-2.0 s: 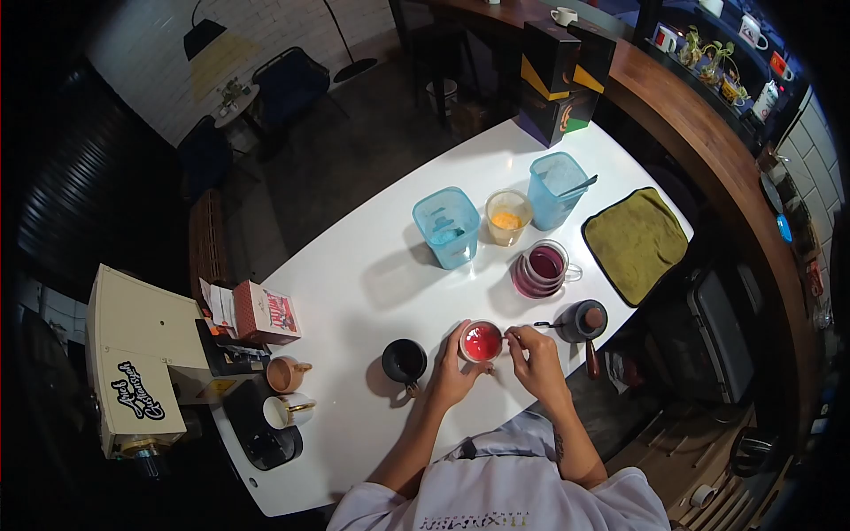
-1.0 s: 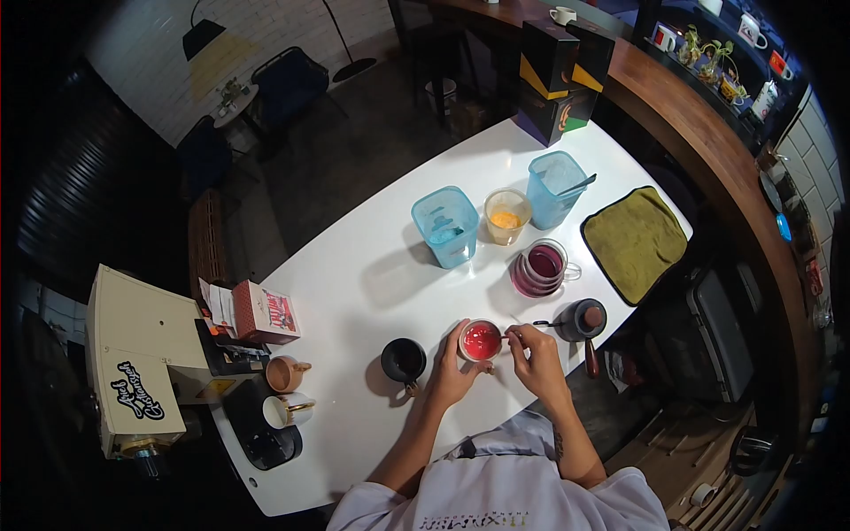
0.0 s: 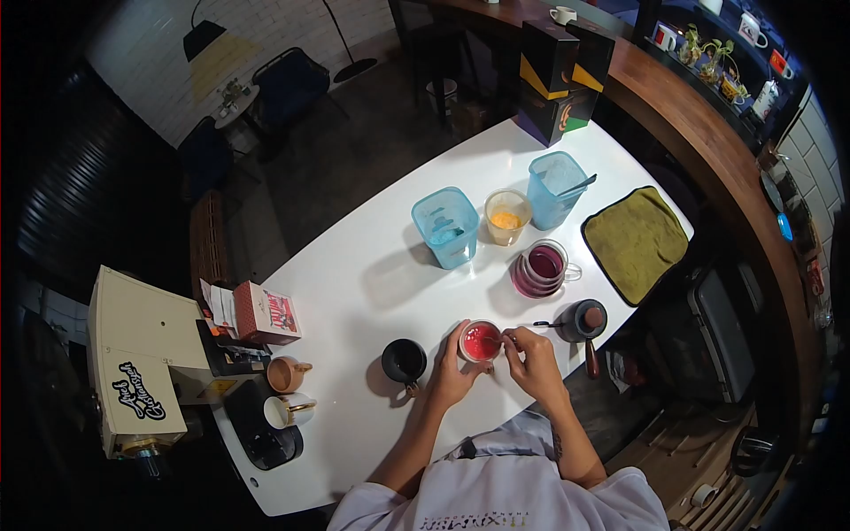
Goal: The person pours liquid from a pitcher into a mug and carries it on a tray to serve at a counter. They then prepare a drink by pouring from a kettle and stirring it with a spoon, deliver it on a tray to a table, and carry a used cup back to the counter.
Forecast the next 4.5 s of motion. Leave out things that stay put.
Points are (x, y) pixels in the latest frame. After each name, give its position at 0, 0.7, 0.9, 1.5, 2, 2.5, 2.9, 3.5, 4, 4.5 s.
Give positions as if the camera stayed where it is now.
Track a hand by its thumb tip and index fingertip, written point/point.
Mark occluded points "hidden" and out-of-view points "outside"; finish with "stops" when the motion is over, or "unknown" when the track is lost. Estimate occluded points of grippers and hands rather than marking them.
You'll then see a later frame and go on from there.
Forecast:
right hand: (506, 339)/(504, 335) (501, 341)/(497, 334) (507, 339)/(503, 333) (501, 346)/(498, 338) (512, 352)/(508, 344) (513, 351)/(510, 344) (511, 354)/(502, 341) (509, 347)/(501, 335) (511, 354)/(506, 345) (526, 350)/(521, 340)

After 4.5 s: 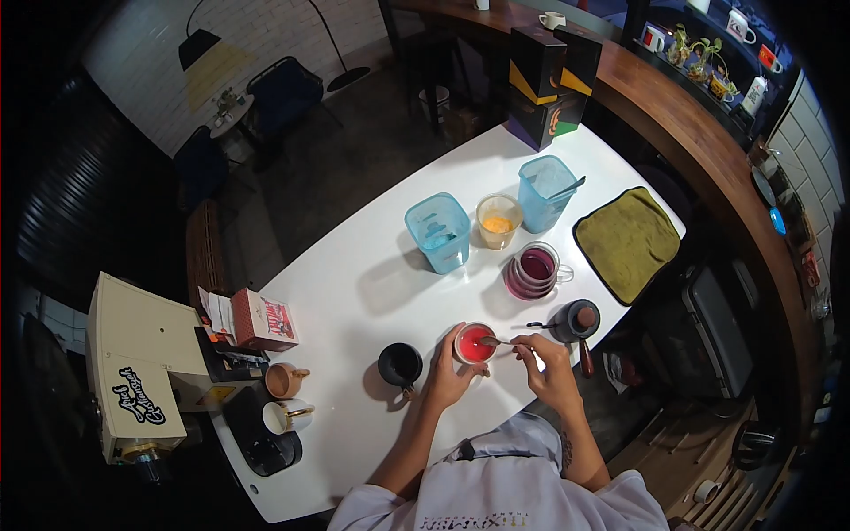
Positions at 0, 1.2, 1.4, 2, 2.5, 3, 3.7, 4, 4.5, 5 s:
white cup of red drink: (474, 344) (474, 344) (475, 343) (475, 343) (479, 341) (479, 342) (477, 346) (494, 378) (576, 497) outside
metal spoon: (501, 342) (541, 277) (538, 272) (536, 272) hidden hidden hidden hidden hidden hidden
left hand: (486, 366)/(460, 325) (485, 366)/(461, 326) (486, 367)/(460, 325) (487, 362)/(462, 324) (492, 359)/(465, 319) (486, 358)/(462, 320) (468, 391)/(445, 357) (464, 416)/(456, 385) (552, 479)/(561, 465) outside
right hand: (520, 350)/(514, 340) (547, 304)/(545, 296) (544, 295)/(540, 289) (537, 296)/(536, 284) (514, 363)/(512, 354) (492, 373)/(490, 368) (487, 369)/(480, 382) (498, 403)/(489, 413) (561, 517)/(547, 518) outside

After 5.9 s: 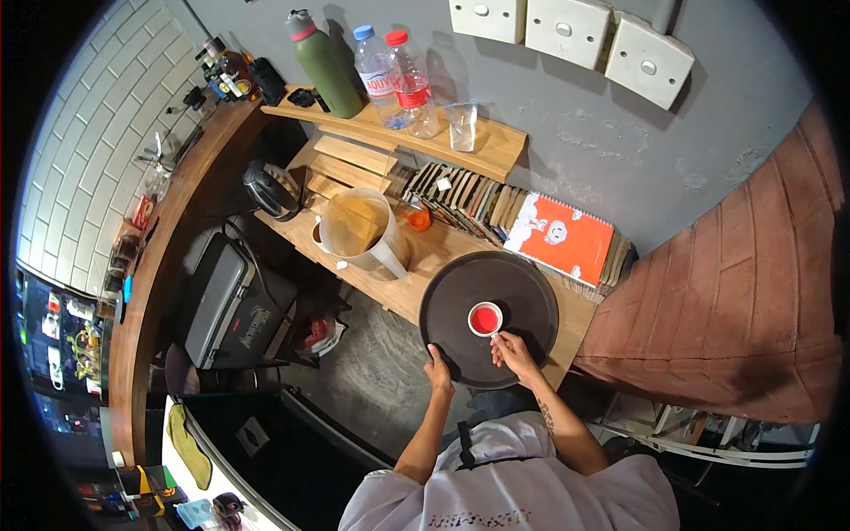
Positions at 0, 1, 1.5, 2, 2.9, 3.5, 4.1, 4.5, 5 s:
white cup of red drink: (485, 320) (431, 391) (399, 507) outside outside outside outside hidden hidden
round dark serving tray: (489, 320) (431, 386) (398, 511) outside outside outside hidden hidden hidden
left hand: (430, 343)/(442, 354) (381, 424)/(398, 427) outside outside outside outside unknown
right hand: (495, 337)/(492, 346) (484, 330)/(484, 323) (386, 454)/(370, 439) outside outside outside outside outside unknown

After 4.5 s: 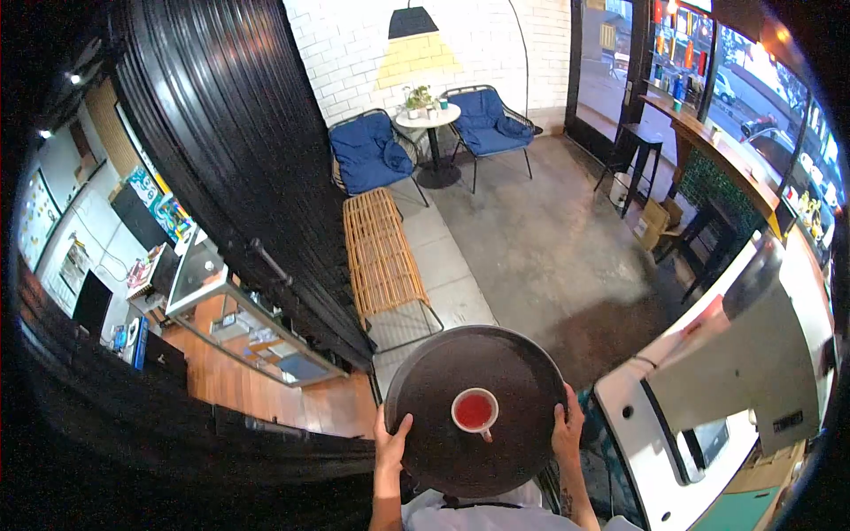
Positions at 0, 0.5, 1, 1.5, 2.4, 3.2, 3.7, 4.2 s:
white cup of red drink: (474, 410) (479, 292) (491, 208) (492, 156) (476, 109) (450, 96) (434, 90) (421, 89)
round dark serving tray: (475, 412) (481, 292) (492, 209) (494, 156) (476, 109) (451, 96) (435, 90) (422, 88)
left hand: (412, 411)/(392, 397) (427, 290)/(407, 283) (451, 201)/(442, 199) (461, 151)/(452, 153) (451, 109)/(451, 115) (425, 101)/(427, 111) (414, 93)/(416, 102) (401, 92)/(405, 99)
right hand: (559, 402)/(563, 383) (552, 297)/(558, 279) (549, 219)/(554, 208) (537, 159)/(541, 154) (507, 106)/(510, 106) (471, 85)/(472, 88) (453, 80)/(453, 84) (440, 80)/(440, 84)

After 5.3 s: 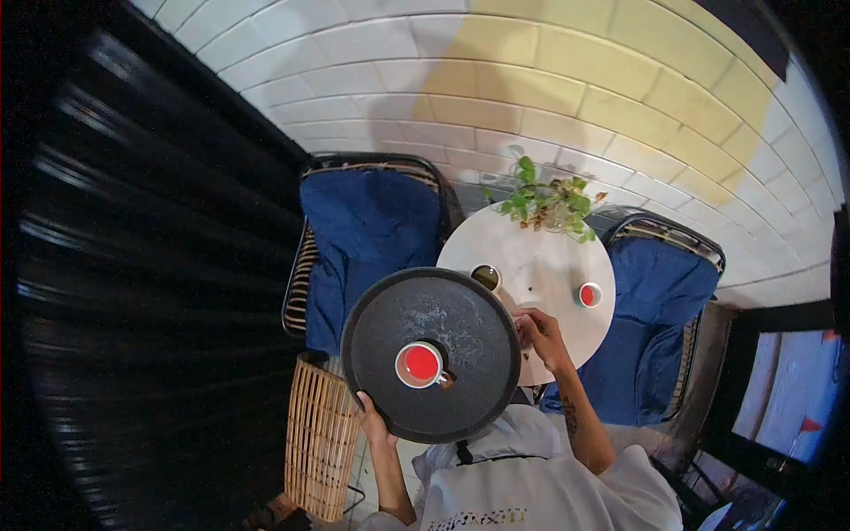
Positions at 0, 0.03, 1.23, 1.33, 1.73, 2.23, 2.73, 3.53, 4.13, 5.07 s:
white cup of red drink: (420, 364) (418, 366) (415, 381) (415, 380) (425, 374) (438, 379) (457, 386) (523, 336) (524, 337) hidden
round dark serving tray: (430, 354) (428, 357) (423, 370) (423, 369) (434, 365) (447, 371) (452, 376) (418, 375) (429, 371) (535, 406)
white mug with gold handle: hidden hidden (536, 330) (546, 327) (561, 326) (567, 329) (567, 329) (567, 329) (572, 329) (630, 487)
left hand: (358, 390)/(373, 386) (358, 394)/(374, 391) (359, 412)/(374, 407) (361, 411)/(376, 407) (367, 403)/(380, 398) (380, 409)/(386, 400) (387, 415)/(397, 406) (355, 406)/(364, 409) (364, 397)/(366, 394) (483, 373)/(479, 368)
right hand: (524, 316)/(513, 317) (520, 315)/(509, 317) (526, 340)/(535, 314) (539, 335)/(549, 311) (552, 336)/(566, 309) (516, 349)/(524, 324) (459, 405)/(462, 362) (509, 349)/(538, 323) (552, 345)/(564, 346) (602, 481)/(595, 478)

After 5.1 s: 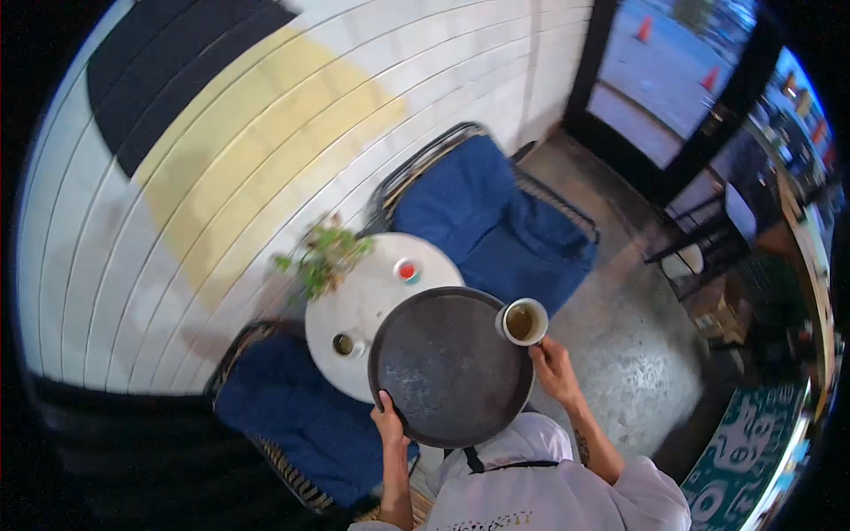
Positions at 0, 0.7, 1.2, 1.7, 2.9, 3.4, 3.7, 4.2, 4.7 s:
round dark serving tray: (452, 366) (669, 365) (709, 313) (687, 252) (683, 275) (678, 278) (700, 282) (738, 353) (736, 463)
white mug with gold handle: (522, 323) (737, 360) (757, 293) (754, 243) (695, 257) (714, 248) (742, 270) (783, 346) (751, 465)
left hand: (382, 391)/(391, 392) (646, 335)/(629, 342) (692, 279)/(680, 290) (675, 226)/(660, 239) (671, 258)/(658, 277) (665, 259)/(652, 274) (685, 254)/(675, 264) (747, 306)/(729, 300) (762, 424)/(751, 424)
right hand: (533, 343)/(529, 348) (710, 378)/(706, 387) (739, 314)/(735, 320) (747, 265)/(742, 271) (698, 267)/(700, 268) (715, 265)/(712, 267) (733, 288)/(731, 293) (766, 353)/(766, 358) (736, 507)/(734, 512)

